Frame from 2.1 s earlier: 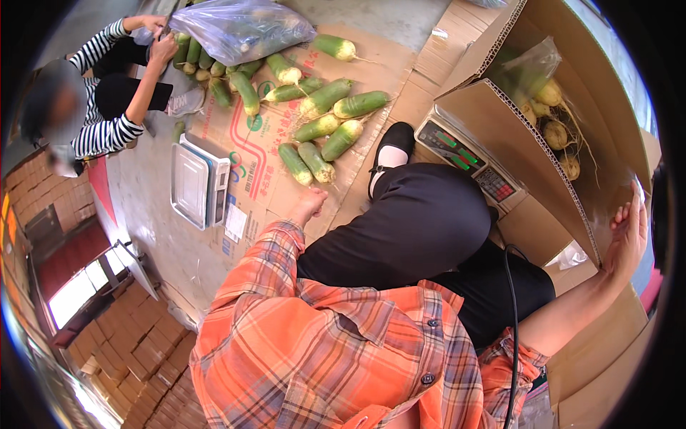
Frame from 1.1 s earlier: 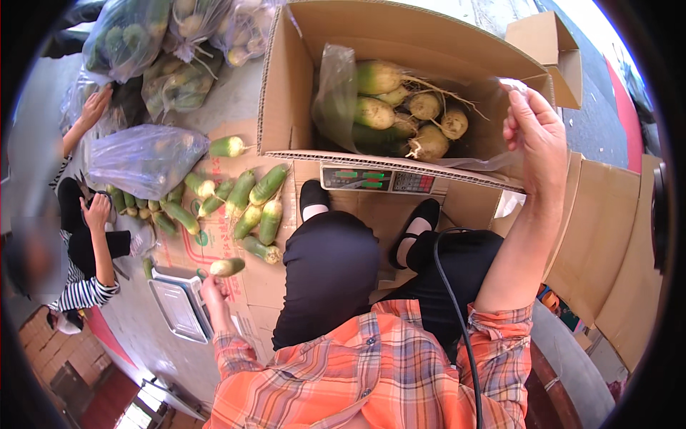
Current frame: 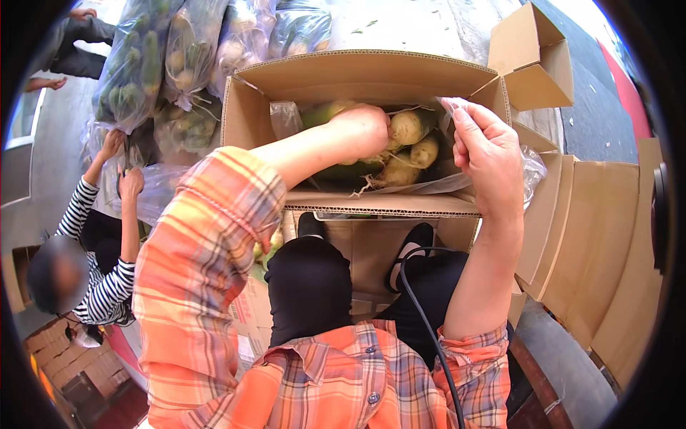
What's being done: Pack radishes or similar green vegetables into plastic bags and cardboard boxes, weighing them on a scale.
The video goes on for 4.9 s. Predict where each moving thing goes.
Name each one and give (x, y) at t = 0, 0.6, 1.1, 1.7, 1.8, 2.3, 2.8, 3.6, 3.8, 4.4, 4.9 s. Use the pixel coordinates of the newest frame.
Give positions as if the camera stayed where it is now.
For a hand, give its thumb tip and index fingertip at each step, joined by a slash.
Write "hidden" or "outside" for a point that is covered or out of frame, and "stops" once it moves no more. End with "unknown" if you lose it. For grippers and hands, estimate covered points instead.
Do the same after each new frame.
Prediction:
small green radish: (411, 125) (415, 142) (415, 148) stops
green radish with dirty pale end: (266, 276) (266, 276) (266, 276) (266, 276) (266, 276) (266, 276) (266, 276) (256, 283) (250, 288) (162, 259) (396, 125)
clear plastic bag of radishes: (381, 148) (365, 163) (364, 158) (361, 152) (355, 155) (368, 136) (374, 136) (357, 150) (357, 149) (356, 152) (380, 162)
left hand: (387, 135)/(384, 135) (401, 163)/(390, 152) (257, 145)/(268, 123) (209, 212)/(213, 200) (209, 222)/(212, 215) (267, 289)/(269, 289) (289, 291)/(289, 296) (264, 298)/(267, 304) (245, 297)/(248, 305) (128, 325)/(146, 339) (377, 126)/(351, 151)
right hand: (460, 110)/(445, 107) (451, 108)/(440, 110) (459, 112)/(454, 116) (456, 117)/(456, 118) (460, 115)/(460, 118) (485, 108)/(480, 101) (483, 106)/(479, 99) (472, 109)/(466, 102) (471, 110)/(464, 103) (462, 111)/(451, 108) (469, 115)/(455, 111)

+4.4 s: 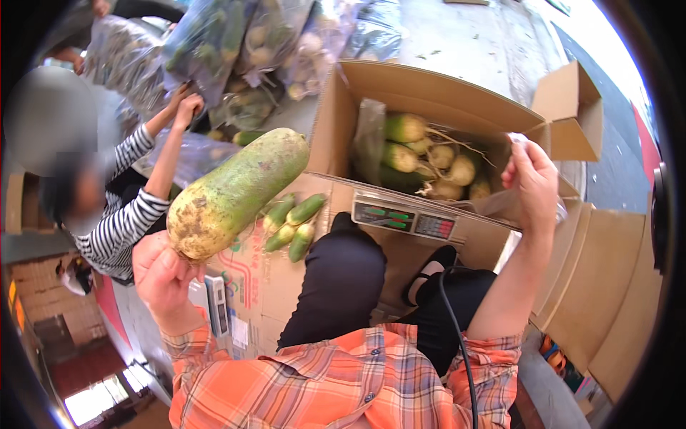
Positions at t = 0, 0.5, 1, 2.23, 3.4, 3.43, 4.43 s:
green radish with dirty pale end: (238, 193) (470, 143) (453, 152) stops
clear plastic bag of radishes: (427, 159) (447, 171) (442, 161) (432, 166) (439, 167) (440, 168) (439, 154)
left hand: (170, 251)/(181, 274) (459, 138)/(436, 151) (424, 168)/(413, 167) (366, 113)/(357, 108) (390, 111)/(384, 121) (392, 112)/(385, 124) (394, 113)/(405, 122)
right hand: (518, 145)/(509, 142) (523, 149)/(512, 144) (514, 148)/(504, 142) (514, 146)/(509, 146) (510, 139)/(498, 141) (510, 140)/(499, 141) (496, 115)/(478, 117)

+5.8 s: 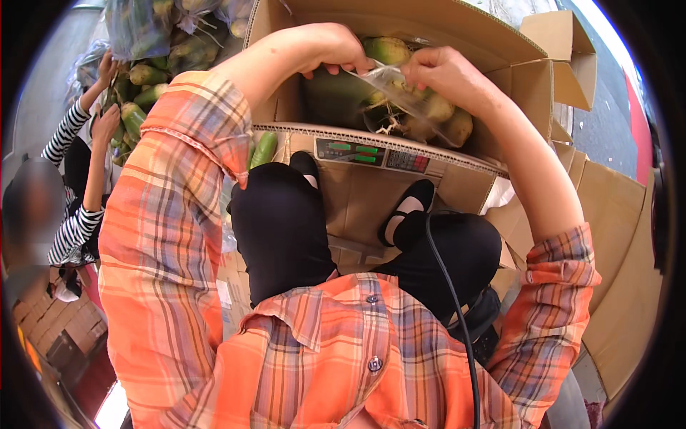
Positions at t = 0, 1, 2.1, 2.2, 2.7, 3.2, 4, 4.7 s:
clear plastic bag of radishes: (388, 97) (389, 104) (390, 105) (392, 104) (388, 98) (386, 97) (397, 75) (397, 75)
left hand: (373, 72)/(360, 69) (385, 38)/(391, 48) (363, 56)/(382, 55) (366, 59)/(386, 59) (354, 55)/(350, 49) (356, 55)/(357, 48) (273, 147)/(279, 142) (242, 137)/(252, 131)
right hand: (404, 68)/(410, 79) (412, 37)/(393, 48) (398, 66)/(384, 60) (397, 67)/(384, 65) (395, 88)/(396, 85) (409, 94)/(400, 94) (547, 130)/(562, 102) (556, 181)/(550, 176)

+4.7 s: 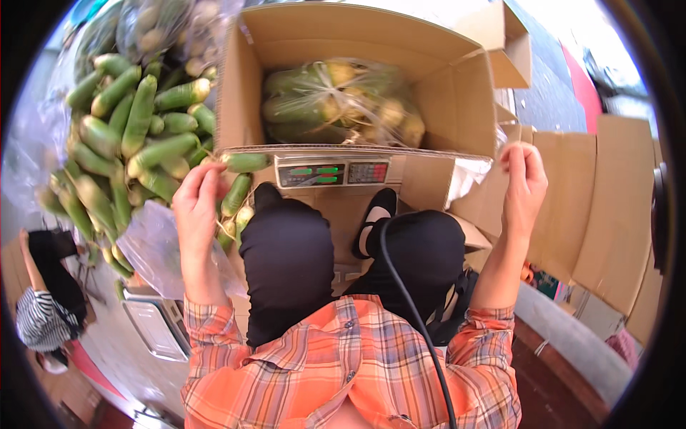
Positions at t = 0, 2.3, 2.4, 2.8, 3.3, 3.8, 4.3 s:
left hand: (212, 173)/(220, 166) (194, 296)/(199, 286) (198, 291)/(204, 281) (203, 270)/(208, 260) (203, 265)/(209, 256) (218, 268)/(222, 261) (193, 236)/(194, 222)
right hand: (510, 156)/(504, 153) outside (520, 347)/(524, 332) (433, 383)/(432, 385) (392, 364)/(394, 366) (397, 348)/(395, 346) (488, 256)/(480, 262)

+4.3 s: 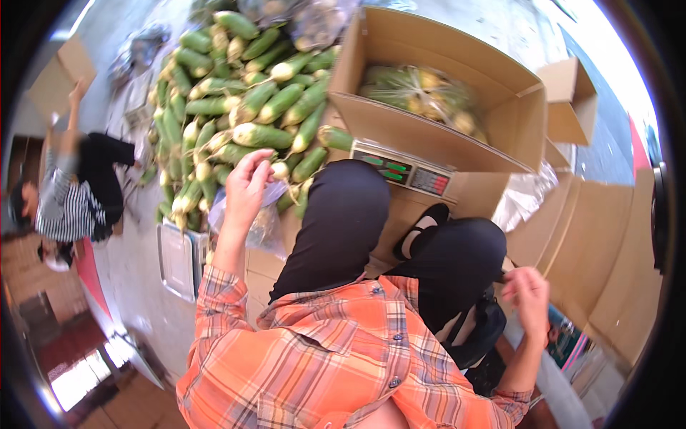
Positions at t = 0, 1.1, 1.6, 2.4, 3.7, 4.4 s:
left hand: (266, 165)/(271, 154) (293, 266)/(294, 266) (310, 261)/(310, 260) (322, 232)/(322, 231) (297, 286)/(293, 277) (259, 251)/(245, 252)
right hand: (518, 273)/(508, 278) (541, 128)/(540, 127) (541, 129)/(546, 132) (532, 110)/(536, 110) (531, 124)/(537, 128) (546, 119)/(547, 118)

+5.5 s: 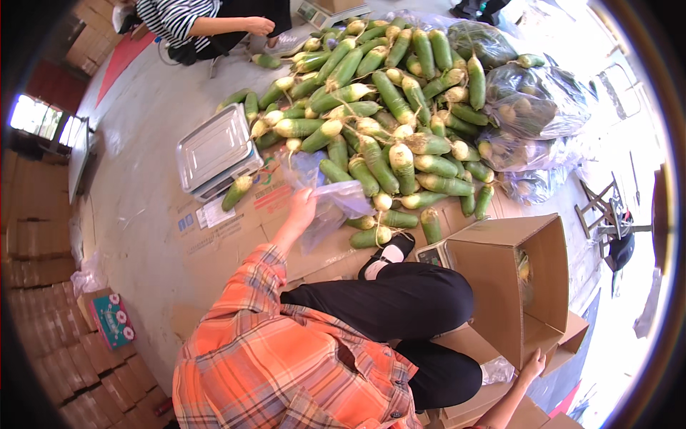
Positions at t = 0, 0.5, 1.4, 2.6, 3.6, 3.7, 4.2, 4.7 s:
left hand: (316, 195)/(312, 198) (300, 202)/(300, 205) (308, 194)/(310, 194) (308, 192)/(311, 194) (311, 190)/(301, 173) (312, 189)/(303, 173) (309, 194)/(302, 177) (328, 201)/(311, 178)
right hand: (541, 348)/(539, 347) (541, 345)/(538, 347) (544, 345)/(542, 346) (536, 348)/(535, 350) (584, 303)/(601, 291) (611, 263)/(630, 247) (635, 218)/(648, 202) (549, 336)/(568, 333)

